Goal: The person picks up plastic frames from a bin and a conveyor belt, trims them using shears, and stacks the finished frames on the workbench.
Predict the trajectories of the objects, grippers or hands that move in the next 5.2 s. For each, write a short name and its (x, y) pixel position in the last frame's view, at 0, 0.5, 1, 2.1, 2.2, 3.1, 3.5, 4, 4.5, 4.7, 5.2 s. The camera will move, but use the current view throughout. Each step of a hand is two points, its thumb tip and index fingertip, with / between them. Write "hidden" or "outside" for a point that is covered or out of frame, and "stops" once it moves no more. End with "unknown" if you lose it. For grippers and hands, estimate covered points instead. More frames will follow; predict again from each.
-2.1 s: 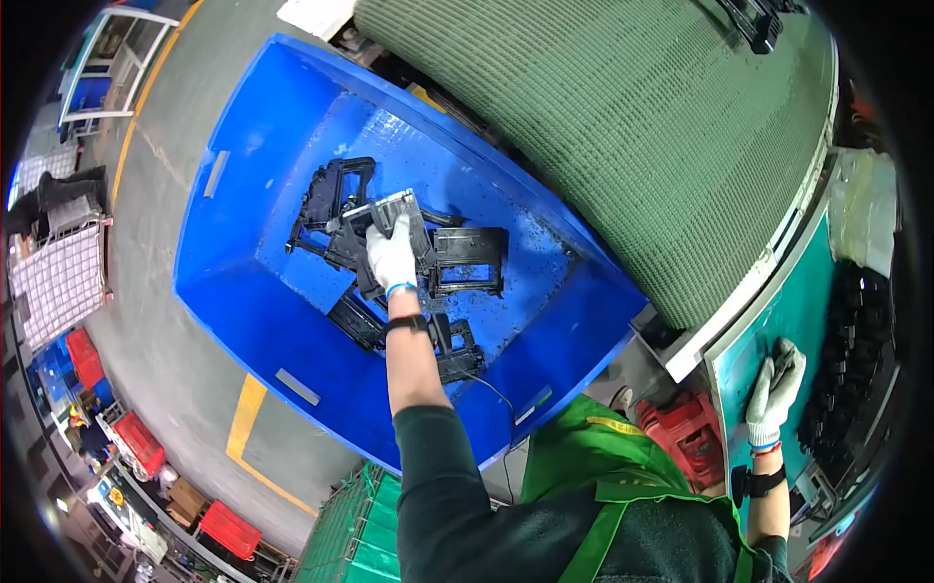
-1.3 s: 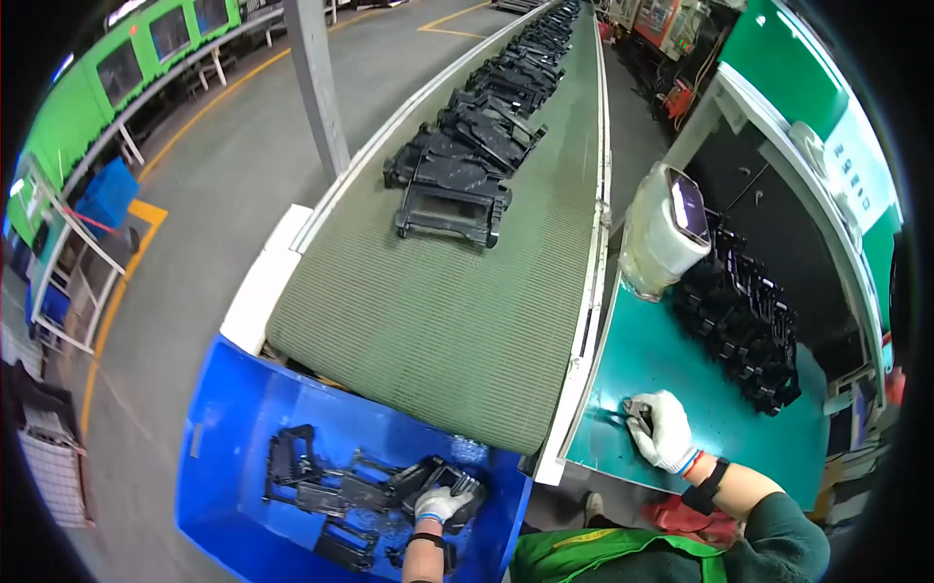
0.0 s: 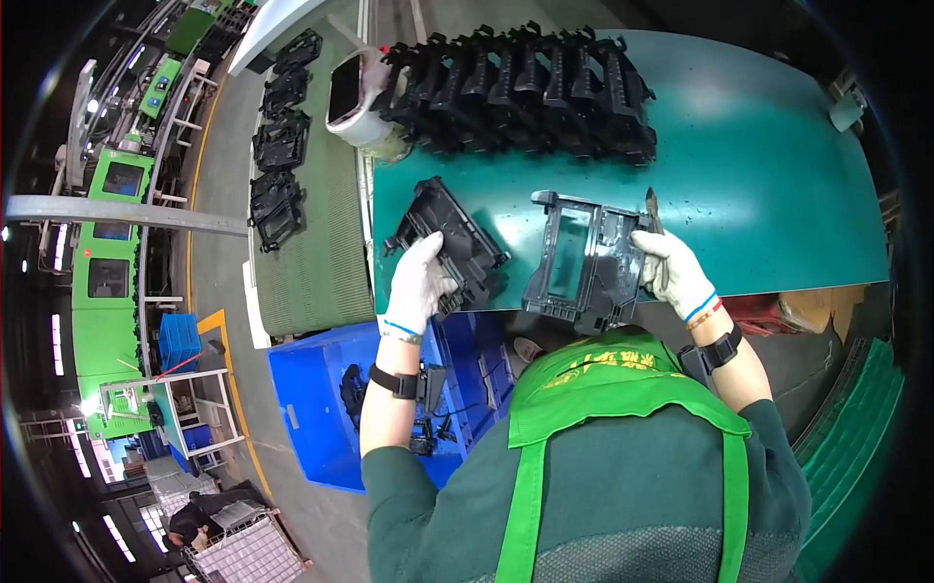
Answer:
small metal shears: (652, 214) (655, 205) (657, 213) (739, 203) (767, 202) (496, 173) (528, 145) (567, 198) (534, 218) (543, 223) (653, 218)
black plastic frame: (450, 245) (464, 226) (449, 218) (445, 215) (445, 215) (470, 216) (479, 212) (447, 221) (452, 223) (462, 223) (491, 264)
black plastic frame: (587, 262) (589, 245) (574, 234) (682, 247) (713, 238) (731, 193) stops
left hand: (436, 230)/(455, 225) (467, 228)/(459, 209) (444, 204)/(426, 186) (510, 245)/(497, 215) (432, 227)/(418, 209) (490, 222)/(471, 201) (501, 228)/(479, 205) (411, 247)/(430, 235) (419, 260)/(445, 248) (427, 260)/(453, 249) (461, 272)/(473, 259)
right hand: (637, 238)/(635, 234) (637, 218)/(636, 222) (637, 222)/(632, 219) (724, 232)/(721, 208) (752, 223)/(749, 200) (522, 192)/(509, 162) (551, 178)/(552, 155) (562, 230)/(571, 199) (541, 239)/(542, 212) (547, 241)/(546, 215) (664, 242)/(666, 215)

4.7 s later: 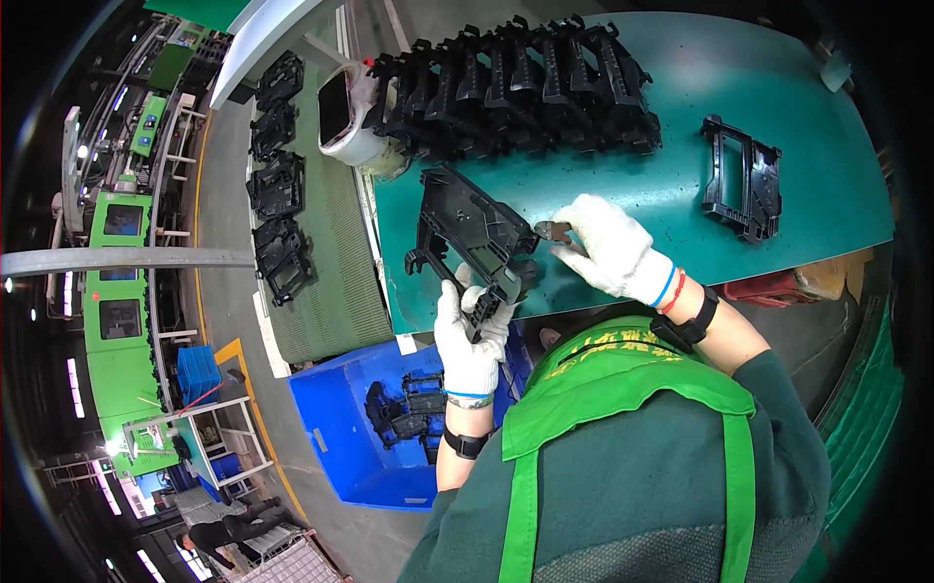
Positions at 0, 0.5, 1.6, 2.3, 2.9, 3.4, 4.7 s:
small metal shears: (555, 233) (666, 214) (726, 148) (685, 132) (676, 121) (638, 19) hidden
black plastic frame: (471, 240) (504, 282) (651, 97) (624, 68) (621, 70) (625, 90) (625, 90)
black plastic frame: (741, 178) (741, 178) (696, 105) (662, 92) stops
left hand: (440, 283)/(465, 268) (476, 292)/(487, 276) (668, 73)/(662, 71) (641, 107)/(639, 96) (629, 110)/(630, 93) (598, 220)/(603, 185) (483, 279)/(474, 259)
right hand: (561, 251)/(557, 224) (679, 237)/(678, 209) (704, 163)/(711, 139) (665, 145)/(670, 122) (677, 149)/(672, 115) (667, 30)/(659, 14) (643, 12)/(644, 8)

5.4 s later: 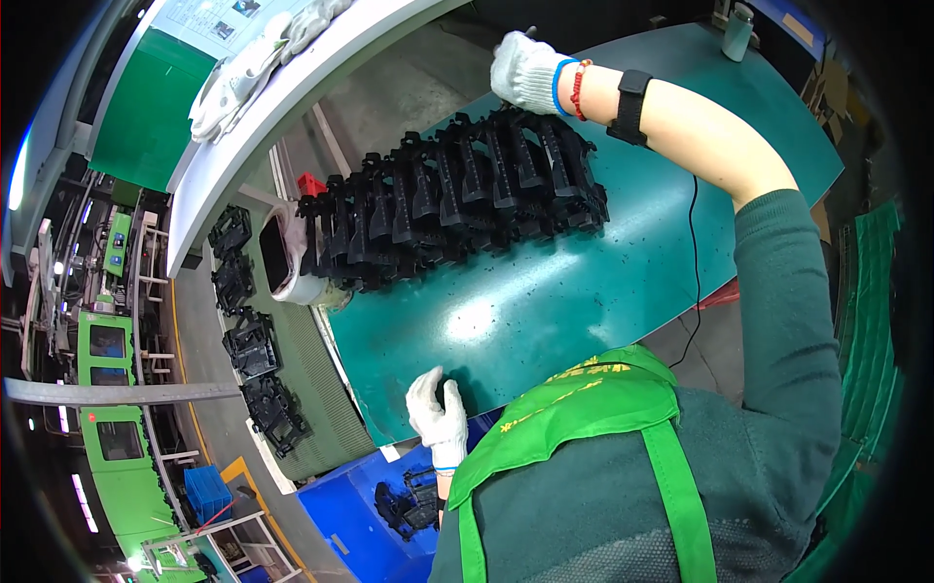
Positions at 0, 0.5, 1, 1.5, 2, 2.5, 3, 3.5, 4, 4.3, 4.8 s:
small metal shears: hidden hidden hidden (465, 283) (514, 362) (526, 382) (512, 376) (465, 322) (562, 261) (563, 278) (598, 279)
black plastic frame: (276, 418) (276, 418) (276, 418) (276, 418) (275, 443) (248, 451) (213, 457) (350, 469) (402, 447) (377, 428) (380, 416)
black plastic frame: hidden hidden hidden (263, 413) (263, 413) (260, 412) (227, 441) (420, 371) (512, 329) stops
left hand: (448, 386)/(438, 373) (454, 392)/(441, 379) (453, 393)/(441, 381) (377, 419)/(356, 412) (312, 429)/(316, 454) (280, 438)/(282, 431) (242, 436)/(260, 448) (419, 414)/(415, 406) (461, 399)/(451, 387) (421, 385)/(419, 390) (397, 391)/(383, 382)
right hand: (523, 84)/(525, 79) (520, 84)/(522, 80) (517, 84)/(519, 81) (486, 294)/(458, 274) (510, 373)/(507, 366) (523, 391)/(518, 388) (507, 387)/(507, 385) (459, 336)/(455, 320) (560, 275)/(556, 268) (552, 304)/(548, 290) (600, 302)/(598, 266)

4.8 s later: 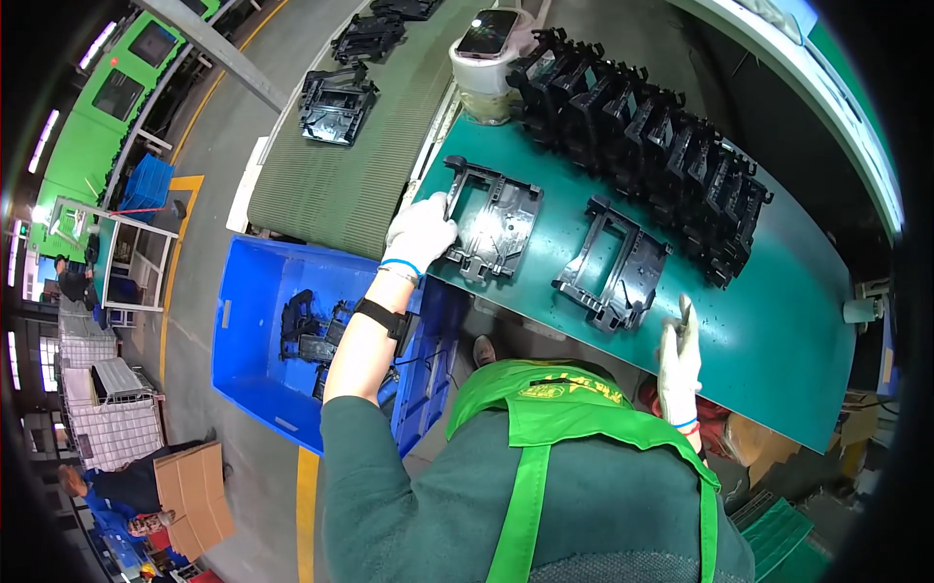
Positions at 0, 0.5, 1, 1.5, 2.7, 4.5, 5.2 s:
small metal shears: (683, 309) (540, 239) (519, 234) (498, 160) (530, 236) (582, 289) (684, 355)
black plastic frame: (489, 222) (480, 235) (474, 230) (435, 219) (466, 221) (492, 210) hidden
black plastic frame: (613, 267) (613, 267) (613, 267) (613, 267) (613, 267) (604, 268) (679, 315)
left hand: (450, 225)/(440, 208) (443, 230)/(437, 205) (448, 233)/(444, 213) (448, 225)/(446, 197) (503, 255)/(494, 222) (503, 251)/(495, 199) (495, 245)/(491, 200)
right hand: (671, 324)/(689, 302) (553, 256)/(562, 234) (546, 246)/(544, 225) (512, 192)/(524, 165) (513, 233)/(516, 249) (583, 327)/(577, 296) (660, 382)/(670, 350)

